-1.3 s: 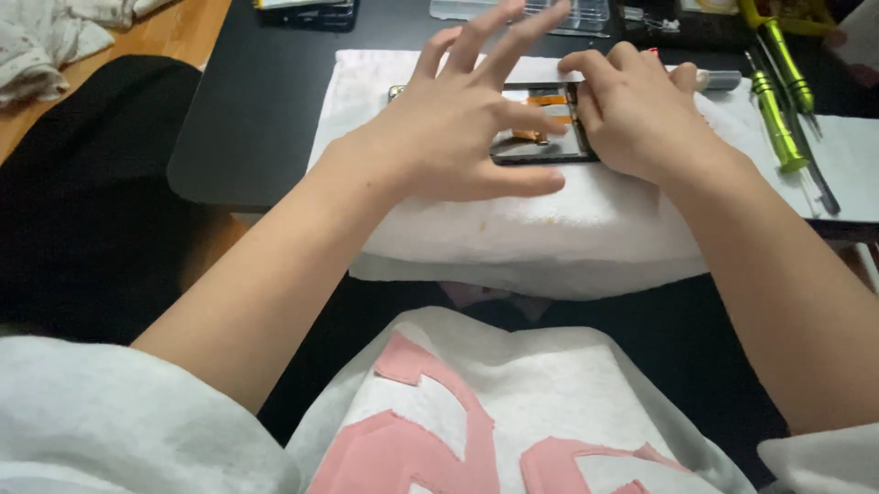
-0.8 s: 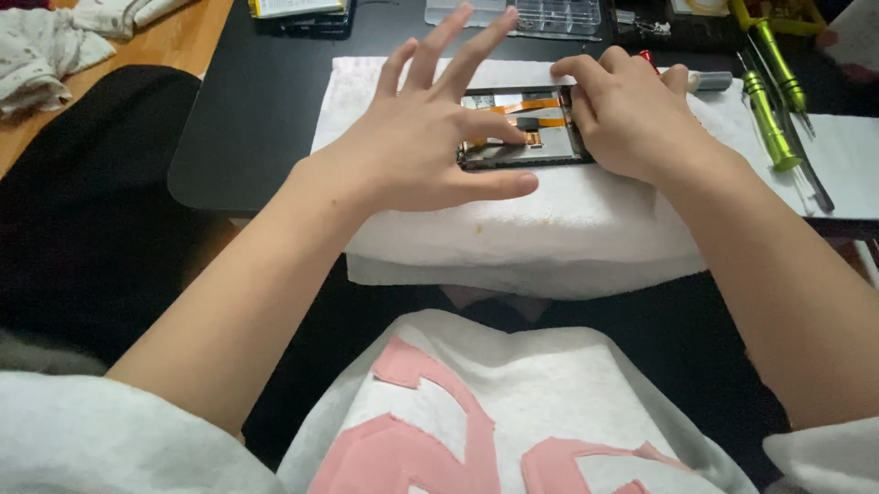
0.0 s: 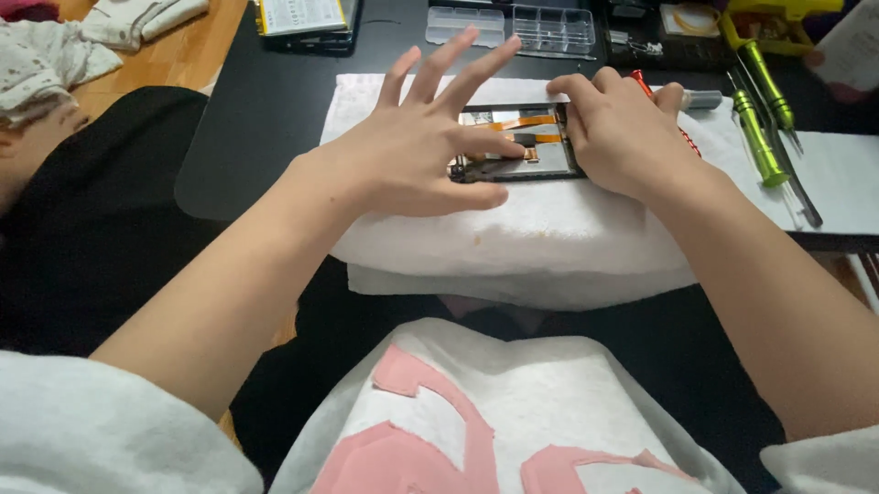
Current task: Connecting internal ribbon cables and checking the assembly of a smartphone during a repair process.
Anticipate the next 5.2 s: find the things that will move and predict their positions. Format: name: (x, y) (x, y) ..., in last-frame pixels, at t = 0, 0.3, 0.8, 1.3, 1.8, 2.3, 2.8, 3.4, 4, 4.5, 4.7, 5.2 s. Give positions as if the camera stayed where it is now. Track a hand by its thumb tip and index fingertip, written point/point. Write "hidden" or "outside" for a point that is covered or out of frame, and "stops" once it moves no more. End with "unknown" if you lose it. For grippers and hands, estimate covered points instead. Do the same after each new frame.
short orange ribbon cable: (522, 155) (517, 157) (504, 155) (497, 155) (498, 155) (501, 155) (498, 155) (498, 154) (498, 152) (492, 153) (489, 155) (459, 155)
left hand: (507, 196)/(526, 164) (497, 197)/(517, 163) (477, 195)/(496, 169) (447, 188)/(474, 167) (442, 171)/(472, 160) (442, 173)/(471, 161) (439, 172)/(471, 139) (441, 178)/(472, 156) (441, 181)/(465, 159) (447, 179)/(469, 164) (442, 180)/(459, 164) (419, 151)/(436, 143)
right hand: (573, 101)/(548, 91) (575, 101)/(547, 93) (576, 101)/(545, 92) (577, 101)/(546, 92) (585, 104)/(557, 73) (556, 195)/(519, 165) (542, 197)/(533, 199) (551, 193)/(522, 185) (554, 192)/(523, 175) (498, 163)/(477, 151) (485, 176)/(468, 161) (476, 185)/(454, 166)

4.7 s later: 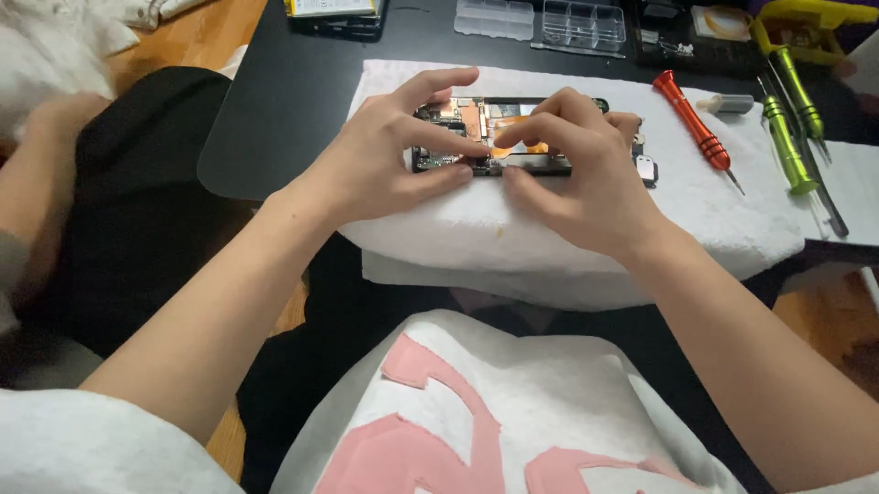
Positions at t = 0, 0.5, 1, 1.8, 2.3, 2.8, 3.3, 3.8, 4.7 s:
short orange ribbon cable: (516, 150) (486, 148) (479, 151) (485, 156) (504, 154) (523, 153) stops
left hand: (468, 172)/(486, 157) (447, 141)/(464, 134) (449, 150)/(473, 119) (462, 151)/(485, 132) (467, 153)/(480, 130) (472, 150)/(479, 144) (482, 143)/(477, 146) (485, 132)/(470, 150) (482, 133)/(482, 137)
right hand: (512, 170)/(496, 154) (501, 179)/(481, 159) (481, 175)/(500, 180) (495, 182)/(482, 174) (477, 172)/(488, 178) (560, 143)/(560, 121) (578, 141)/(581, 120) (581, 138)/(581, 124) (587, 144)/(581, 127)

